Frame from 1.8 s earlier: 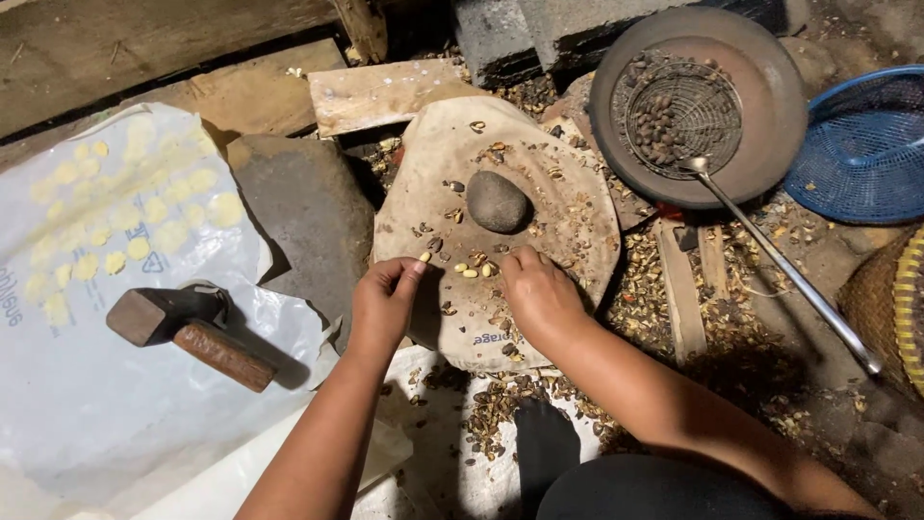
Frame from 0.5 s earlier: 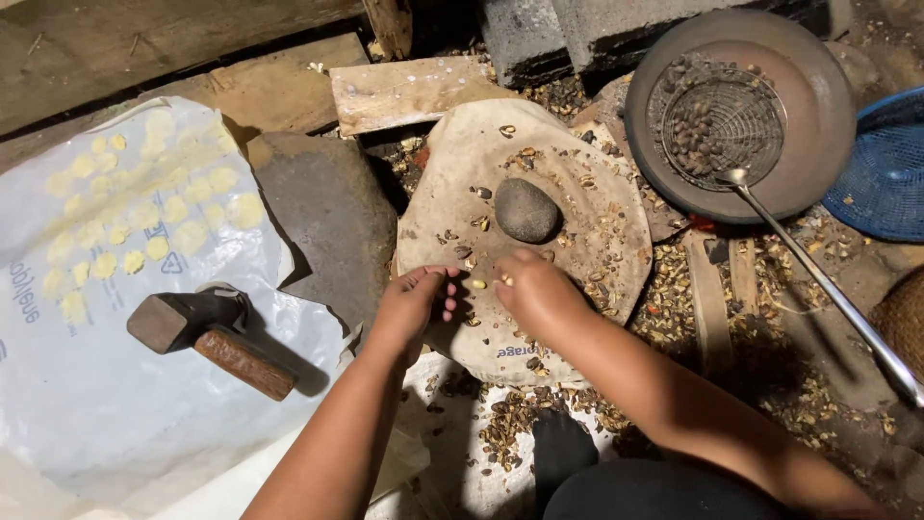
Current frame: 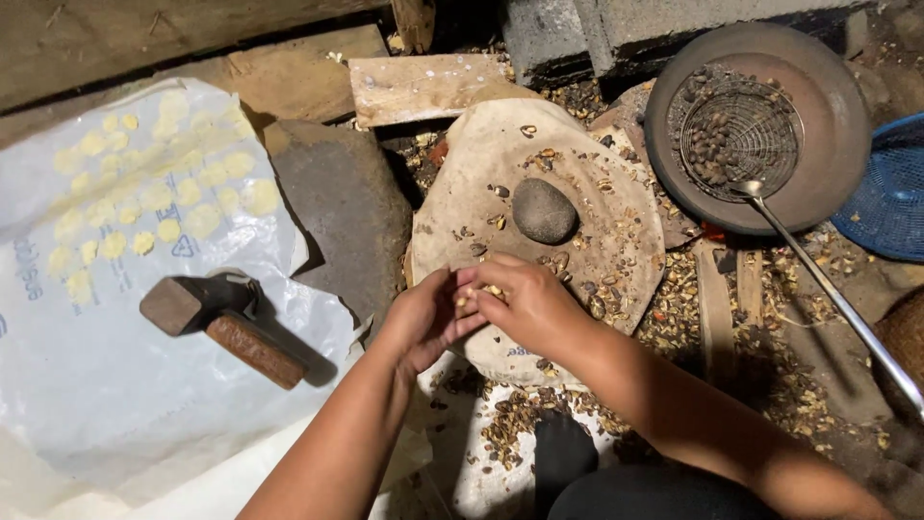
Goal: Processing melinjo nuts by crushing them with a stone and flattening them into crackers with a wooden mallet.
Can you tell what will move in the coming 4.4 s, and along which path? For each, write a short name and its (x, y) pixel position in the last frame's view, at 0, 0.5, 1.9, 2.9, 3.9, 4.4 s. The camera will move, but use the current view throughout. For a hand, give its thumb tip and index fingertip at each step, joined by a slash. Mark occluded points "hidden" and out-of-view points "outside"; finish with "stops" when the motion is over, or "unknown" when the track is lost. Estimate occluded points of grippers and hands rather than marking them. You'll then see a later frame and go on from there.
mallet with a dark block head and wooden handle: (211, 316) (211, 316) (259, 191) (199, 140) (140, 135) (144, 186)
handful of pale peeled melinjo kernels: (476, 296) (469, 305) (245, 243) hidden hidden hidden
left hand: (443, 269)/(472, 272) (459, 281)/(479, 280) (243, 240)/(236, 234) (236, 228)/(229, 226) (228, 243)/(215, 242) (179, 262)/(170, 240)
right hand: (480, 294)/(471, 296) (551, 316)/(547, 301) (239, 228)/(270, 252) (197, 197)/(239, 200) (136, 212)/(186, 205) (135, 235)/(189, 231)

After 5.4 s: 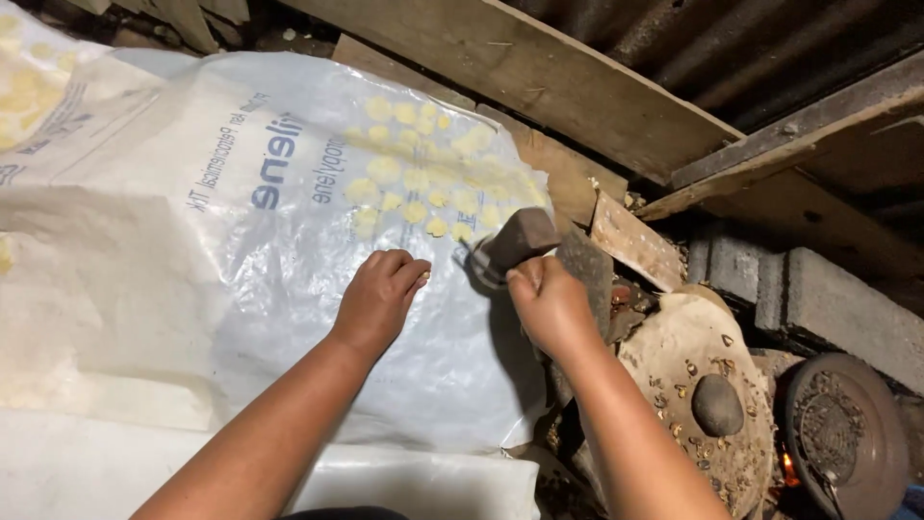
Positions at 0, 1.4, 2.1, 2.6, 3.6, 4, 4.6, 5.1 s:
mallet with a dark block head and wooden handle: (520, 246) (624, 207) (493, 242) (528, 175) (467, 223) (516, 163) (427, 221) (428, 207)
handful of pale peeled melinjo kernels: (424, 276) (452, 255) hidden hidden hidden hidden hidden hidden
left hand: (427, 279)/(428, 269) (447, 259)/(448, 212) (399, 273)/(404, 262) (423, 250)/(419, 205) (375, 283)/(387, 266) (392, 253)/(383, 215) (356, 248)/(352, 225) (354, 249)/(354, 227)
right hand: (510, 279)/(533, 285) (555, 238)/(568, 223) (482, 274)/(508, 277) (502, 227)/(525, 240) (456, 259)/(487, 261) (465, 226)/(470, 235) (429, 252)/(454, 256) (426, 238)/(455, 236)

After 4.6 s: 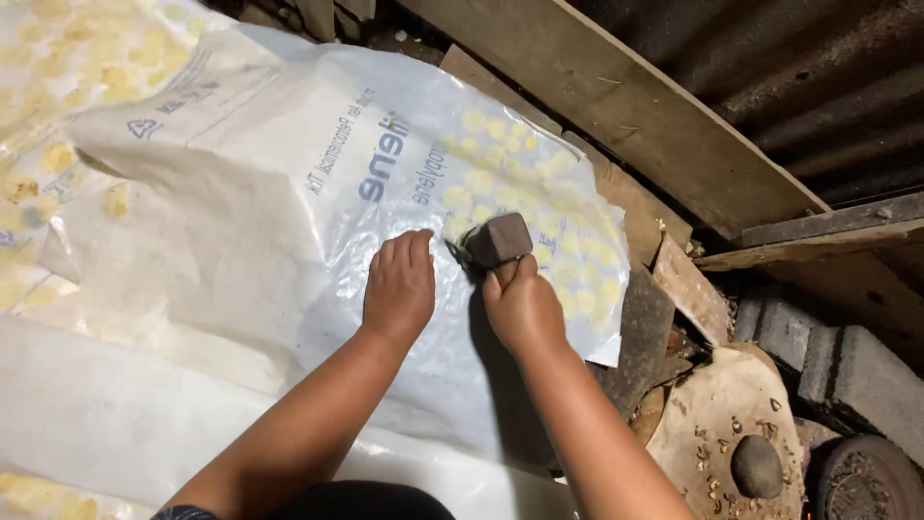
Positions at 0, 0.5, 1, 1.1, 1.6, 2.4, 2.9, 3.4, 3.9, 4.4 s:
mallet with a dark block head and wooden handle: (498, 246) (502, 233) (539, 186) (512, 229) (527, 364) (515, 371) stops
round grey crushing stone: (758, 468) (758, 468) (758, 468) (758, 468) (758, 468) (758, 468) (758, 468) outside outside outside
left hand: (430, 261)/(431, 239) (428, 261)/(432, 240) (423, 262)/(428, 240) (427, 262)/(425, 237) (439, 255)/(401, 207) (518, 228)/(510, 211) outside/(778, 508) outside outside outside
right hand: (500, 278)/(520, 284) (500, 264)/(525, 265) (513, 240)/(540, 243) (504, 257)/(528, 263) (523, 406)/(549, 378) outside outside outside outside outside

